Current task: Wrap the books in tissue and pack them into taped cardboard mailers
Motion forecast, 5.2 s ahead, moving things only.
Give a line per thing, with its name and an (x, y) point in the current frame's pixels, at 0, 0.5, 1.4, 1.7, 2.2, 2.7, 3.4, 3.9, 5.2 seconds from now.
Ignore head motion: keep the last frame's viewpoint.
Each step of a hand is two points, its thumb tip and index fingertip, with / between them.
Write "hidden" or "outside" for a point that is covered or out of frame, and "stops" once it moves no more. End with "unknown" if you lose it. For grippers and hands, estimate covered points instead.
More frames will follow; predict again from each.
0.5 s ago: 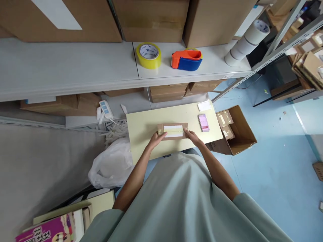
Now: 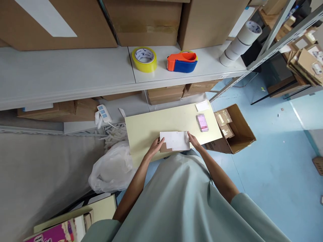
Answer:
small taped cardboard mailer: (174, 142) (175, 133) (180, 129) stops
white adhesive label: (202, 106) (202, 106) (202, 106) (202, 106) (202, 106) (201, 105) (206, 103) (208, 102) (202, 104)
left hand: (165, 137)/(166, 139) (168, 134)/(165, 138) (169, 141)/(168, 135) (167, 136)/(164, 130) (201, 111)/(197, 106) unknown

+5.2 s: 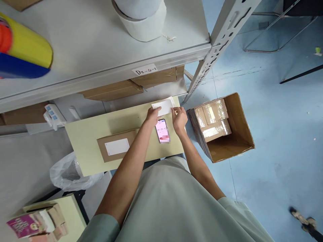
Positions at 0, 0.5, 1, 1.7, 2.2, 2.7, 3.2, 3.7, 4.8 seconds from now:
white adhesive label: (163, 107) (160, 108) (146, 112) (146, 113) (134, 117) (119, 154) (67, 192) (12, 239) outside
left hand: (162, 106)/(161, 104) (155, 106)/(154, 109) (135, 108)/(136, 110) (134, 110)/(137, 112) (121, 114)/(125, 117) (96, 158)/(110, 154) (31, 223)/(54, 183) (5, 241)/(29, 227) outside
right hand: (172, 108)/(172, 109) (154, 118)/(152, 115) (150, 103)/(155, 111) (153, 104)/(155, 110) (153, 104)/(155, 110) (126, 152)/(141, 150) (81, 194)/(104, 186) outside/(18, 238) outside

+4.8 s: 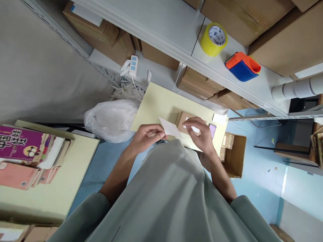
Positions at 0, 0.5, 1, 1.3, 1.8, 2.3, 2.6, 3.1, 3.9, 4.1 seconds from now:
white adhesive label: (171, 128) (165, 129) (186, 118) (188, 120) (198, 124) (211, 126) (211, 128) (213, 130) (199, 128) (197, 125)
label backing paper: hidden hidden (137, 106) (79, 68) hidden hidden hidden hidden hidden hidden
left hand: (165, 133)/(164, 137) (164, 135)/(164, 138) (125, 106)/(127, 107) (110, 83)/(89, 70) (177, 113)/(173, 109) (199, 128)/(193, 129) (197, 127)/(190, 127) (202, 129)/(195, 130) (189, 126)/(184, 128) (185, 122)/(183, 124)
right hand: (187, 126)/(180, 126) (170, 133)/(169, 135) (198, 120)/(197, 124) (191, 122)/(190, 127) (198, 126)/(196, 130) (195, 133)/(193, 134) (208, 133)/(205, 135) (212, 131)/(208, 134) (202, 131)/(201, 135) (200, 127)/(199, 131)

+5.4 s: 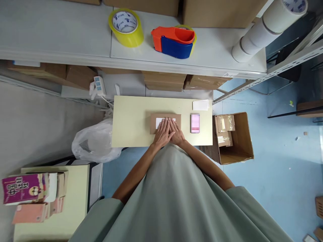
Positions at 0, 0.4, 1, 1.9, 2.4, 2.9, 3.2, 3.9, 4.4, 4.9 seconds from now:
small taped cardboard mailer: (166, 124) (166, 124) (166, 124) (166, 124) (166, 124) (169, 131) (169, 132) (251, 142) (251, 148) (254, 150)
left hand: (173, 131)/(170, 120) (164, 131)/(159, 120) (166, 134)/(162, 121) (156, 139)/(156, 126) (156, 138)/(149, 128) (154, 137)/(153, 131) (155, 136)/(153, 131) (239, 140)/(233, 134) unknown
right hand: (166, 133)/(166, 120) (169, 134)/(172, 120) (163, 135)/(164, 119) (174, 136)/(176, 123) (176, 138)/(182, 128) (180, 138)/(186, 131) (183, 140)/(187, 132) (257, 149)/(249, 144) (254, 156)/(247, 155) (248, 150)/(244, 151)

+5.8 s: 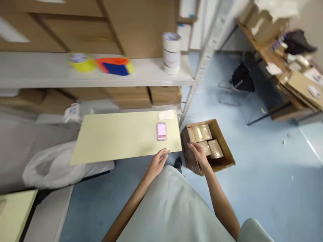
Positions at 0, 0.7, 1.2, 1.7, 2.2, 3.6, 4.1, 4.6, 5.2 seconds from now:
left hand: (168, 154)/(168, 149) outside outside outside unknown
right hand: (190, 145)/(188, 143) outside/(3, 241) outside outside outside unknown

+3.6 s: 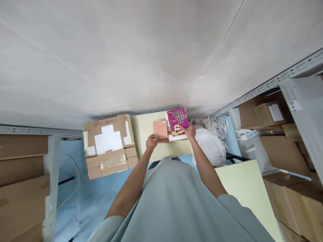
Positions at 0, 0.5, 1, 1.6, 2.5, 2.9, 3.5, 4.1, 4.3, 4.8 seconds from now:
white illustrated book: hidden (172, 127) (172, 127) (159, 131) (130, 133) (132, 130) (131, 129) (128, 132) (145, 136) (212, 185)
left hand: (159, 137)/(155, 136) (157, 143)/(155, 141) (163, 149)/(163, 149) (153, 143)/(155, 140) (119, 146)/(119, 143) (119, 151)/(120, 143) (119, 149)/(120, 143) (116, 146)/(120, 148) (129, 147)/(133, 147) (196, 190)/(195, 181)

